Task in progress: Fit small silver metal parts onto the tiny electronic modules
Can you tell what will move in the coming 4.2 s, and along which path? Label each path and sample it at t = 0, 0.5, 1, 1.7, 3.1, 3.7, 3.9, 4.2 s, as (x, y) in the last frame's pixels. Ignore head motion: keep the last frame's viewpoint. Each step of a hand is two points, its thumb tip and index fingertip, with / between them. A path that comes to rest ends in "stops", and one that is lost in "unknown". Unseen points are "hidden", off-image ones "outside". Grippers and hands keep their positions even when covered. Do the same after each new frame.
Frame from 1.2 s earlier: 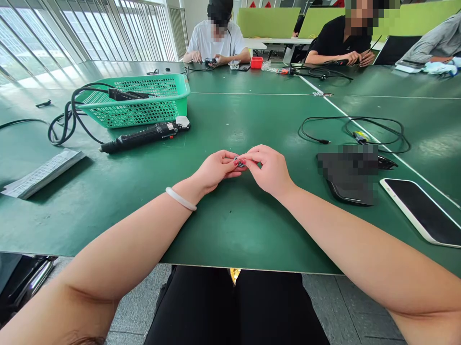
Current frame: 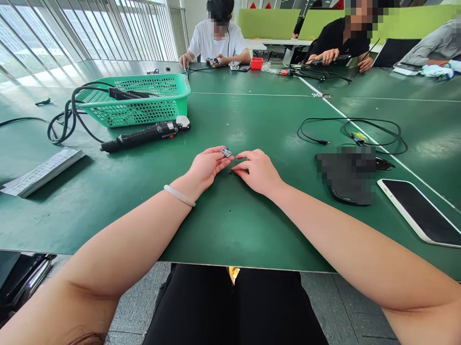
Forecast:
tiny electronic module: (226, 152) (237, 159) (238, 160) (231, 155) (234, 159) stops
left hand: (225, 154)/(225, 148) (234, 158)/(233, 157) (236, 159)/(235, 158) (227, 154)/(229, 150) (238, 160)/(231, 157) (238, 162)/(232, 158) (239, 163)/(235, 157) (243, 166)/(239, 158)
right hand: (235, 170)/(231, 171) (245, 156)/(240, 158) (244, 158)/(237, 159) (245, 163)/(237, 156) (241, 158)/(237, 163) (240, 158)/(238, 166) (242, 158)/(240, 161) (244, 159)/(240, 159)

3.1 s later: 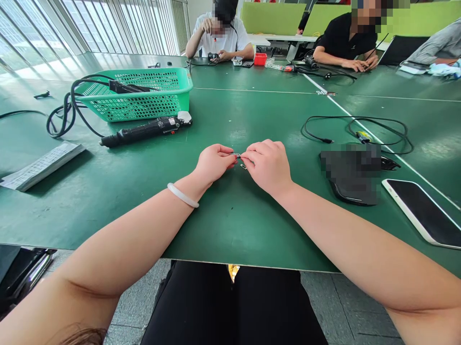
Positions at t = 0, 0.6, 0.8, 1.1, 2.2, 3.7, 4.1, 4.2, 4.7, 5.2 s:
left hand: (241, 157)/(234, 154) (241, 159)/(235, 154) (242, 160)/(238, 154) (246, 163)/(242, 155) (252, 163)/(251, 159) (242, 166)/(247, 166) (242, 167)/(247, 166) (242, 167)/(247, 166) (244, 165)/(248, 163) (247, 161)/(248, 162)
right hand: (244, 155)/(239, 161) (243, 155)/(240, 163) (245, 155)/(242, 158) (247, 156)/(243, 156) (244, 159)/(243, 146) (247, 160)/(244, 163) (246, 159)/(243, 163) (246, 159)/(243, 164) (249, 156)/(245, 159) (243, 157)/(240, 153)

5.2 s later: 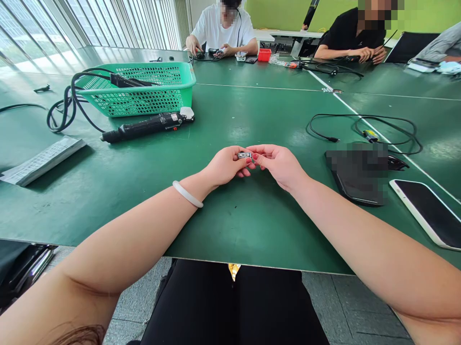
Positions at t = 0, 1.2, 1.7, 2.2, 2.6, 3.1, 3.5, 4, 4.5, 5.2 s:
tiny electronic module: (246, 155) (244, 156) (249, 152) (249, 153) (246, 157) (224, 151) (174, 161) (136, 185) (136, 184) (229, 143)
left hand: (251, 159)/(253, 159) (255, 164)/(255, 152) (251, 162)/(253, 148) (250, 161)/(254, 150) (246, 149)/(252, 148) (231, 153)/(238, 150) (176, 165)/(181, 162) (138, 185)/(141, 183) (135, 184)/(137, 180) (234, 144)/(235, 143)
right hand: (248, 155)/(244, 151) (253, 159)/(244, 152) (253, 156)/(250, 150) (253, 157)/(249, 150) (245, 160)/(244, 157) (246, 159)/(247, 148) (252, 154)/(251, 149) (253, 154)/(250, 150) (255, 155)/(251, 151) (256, 160)/(250, 159)

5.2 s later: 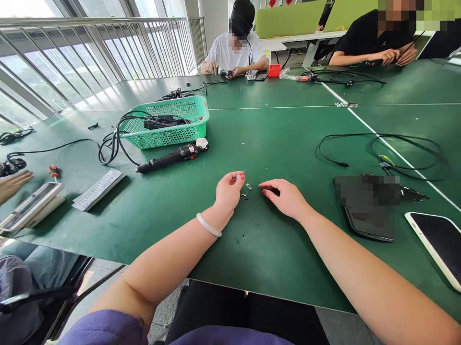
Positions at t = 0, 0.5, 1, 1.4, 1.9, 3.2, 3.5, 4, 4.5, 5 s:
tiny electronic module: (239, 176) (241, 177) (241, 177) (246, 180) (254, 185) (255, 187) (255, 187) (256, 188) (255, 186) (228, 172)
left hand: (243, 178)/(245, 176) (246, 174)/(247, 175) (243, 174)/(247, 171) (248, 180)/(252, 174) (257, 187)/(262, 178) (258, 196)/(262, 180) (255, 195)/(262, 178) (255, 195)/(262, 179) (255, 189)/(262, 178) (227, 170)/(228, 165)
right hand: (265, 190)/(259, 187) (250, 198)/(246, 191) (245, 197)/(243, 200) (264, 183)/(256, 180) (259, 184)/(259, 183) (260, 186)/(257, 190) (261, 186)/(258, 190) (262, 187)/(260, 192) (260, 185)/(257, 187) (234, 214)/(226, 206)

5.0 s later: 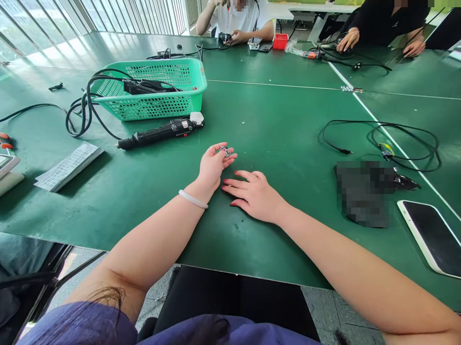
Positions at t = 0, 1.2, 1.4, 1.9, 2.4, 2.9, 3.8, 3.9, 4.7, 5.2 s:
tiny electronic module: (226, 151) (252, 168) (252, 168) (251, 167) (254, 169) (254, 169) (253, 168) (253, 167) (252, 170) (256, 177)
tiny silver metal part: hidden (255, 187) (255, 187) (255, 187) (255, 187) (255, 187) (255, 187) (255, 187) (260, 174) (256, 175)
left hand: (226, 150)/(227, 144) (251, 172)/(252, 164) (252, 172)/(252, 164) (252, 172)/(252, 165) (261, 170)/(256, 169) (261, 168)/(256, 168) (264, 172)/(258, 166) (263, 172)/(257, 165) (251, 175)/(253, 166) (256, 184)/(261, 177)
right hand: (232, 198)/(223, 189) (262, 172)/(259, 176) (260, 170)/(263, 173) (260, 170)/(261, 172) (260, 168)/(260, 170) (260, 170)/(260, 172) (261, 171)/(258, 173) (262, 170)/(258, 172) (265, 171)/(260, 175) (263, 172)/(256, 178)

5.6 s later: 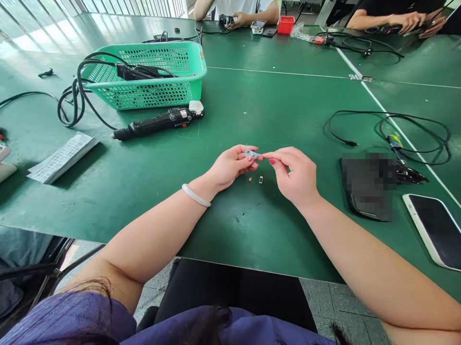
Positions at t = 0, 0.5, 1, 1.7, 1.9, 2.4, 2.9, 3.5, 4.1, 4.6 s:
tiny electronic module: (251, 154) (246, 153) (257, 164) (259, 166) (255, 161) (249, 157) (249, 157) (253, 160) (252, 160) (251, 156)
small rectangular silver metal clip: (261, 179) (261, 179) (261, 179) (261, 179) (261, 179) (260, 178) (259, 177) (259, 158) (255, 160) hidden
tiny metal contact piece: (250, 179) (249, 180) (263, 167) hidden hidden hidden hidden hidden hidden hidden
left hand: (255, 160)/(256, 153) (248, 156)/(249, 150) (262, 168)/(263, 162) (264, 172)/(264, 166) (256, 165)/(259, 158) (251, 160)/(251, 154) (252, 161)/(251, 154) (255, 166)/(256, 160) (256, 166)/(257, 159) (255, 161)/(253, 155)
right hand: (270, 160)/(259, 158) (251, 177)/(249, 182) (268, 162)/(266, 169) (268, 161)/(262, 166) (267, 163)/(263, 166) (265, 176)/(255, 176) (265, 175)/(262, 179) (266, 159)/(259, 158) (263, 159)/(255, 162) (265, 158)/(259, 154)

